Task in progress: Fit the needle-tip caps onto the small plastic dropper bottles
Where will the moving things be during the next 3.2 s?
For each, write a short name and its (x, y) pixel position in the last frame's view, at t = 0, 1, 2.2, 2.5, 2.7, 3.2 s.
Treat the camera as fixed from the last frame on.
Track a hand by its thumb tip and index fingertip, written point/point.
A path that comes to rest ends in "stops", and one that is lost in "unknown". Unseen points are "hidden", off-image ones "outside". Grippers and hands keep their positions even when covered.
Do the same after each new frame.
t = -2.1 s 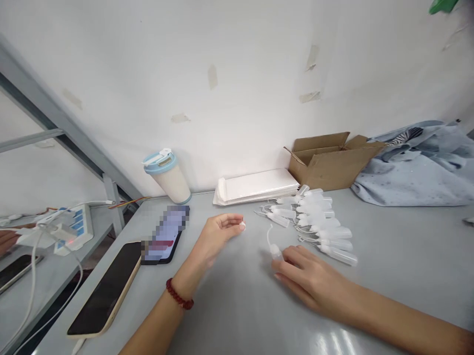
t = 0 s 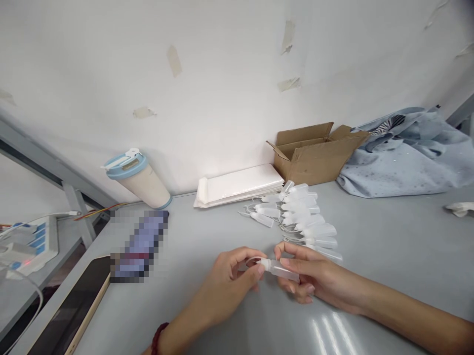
small translucent dropper bottle: (282, 271) (280, 265) (282, 267) (284, 273) (283, 276) (285, 240)
white needle-tip cap: (265, 264) (267, 266) (268, 267) (271, 274) (270, 275) (274, 238)
left hand: (265, 264)/(270, 267) (269, 263)/(269, 288) (271, 266)/(268, 292) (273, 274)/(257, 310) (274, 274)/(258, 306) (246, 241)/(251, 239)
right hand: (280, 259)/(282, 263) (282, 264)/(272, 264) (283, 274)/(273, 269) (283, 272)/(281, 285) (277, 268)/(290, 292) (287, 237)/(300, 258)

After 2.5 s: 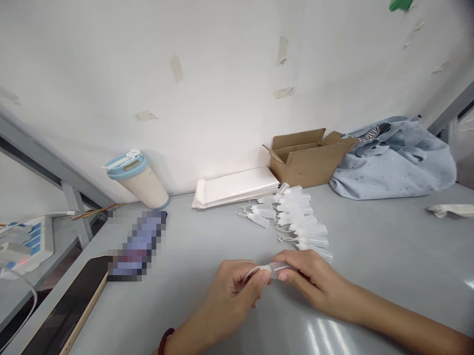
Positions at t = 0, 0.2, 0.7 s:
small translucent dropper bottle: (278, 270) (277, 273) (279, 240)
white needle-tip cap: (266, 270) (265, 272) (269, 237)
left hand: (268, 271)/(252, 305) (268, 271)/(253, 302) (243, 240)/(247, 238)
right hand: (277, 269)/(275, 282) (272, 264)/(283, 288) (281, 235)/(293, 256)

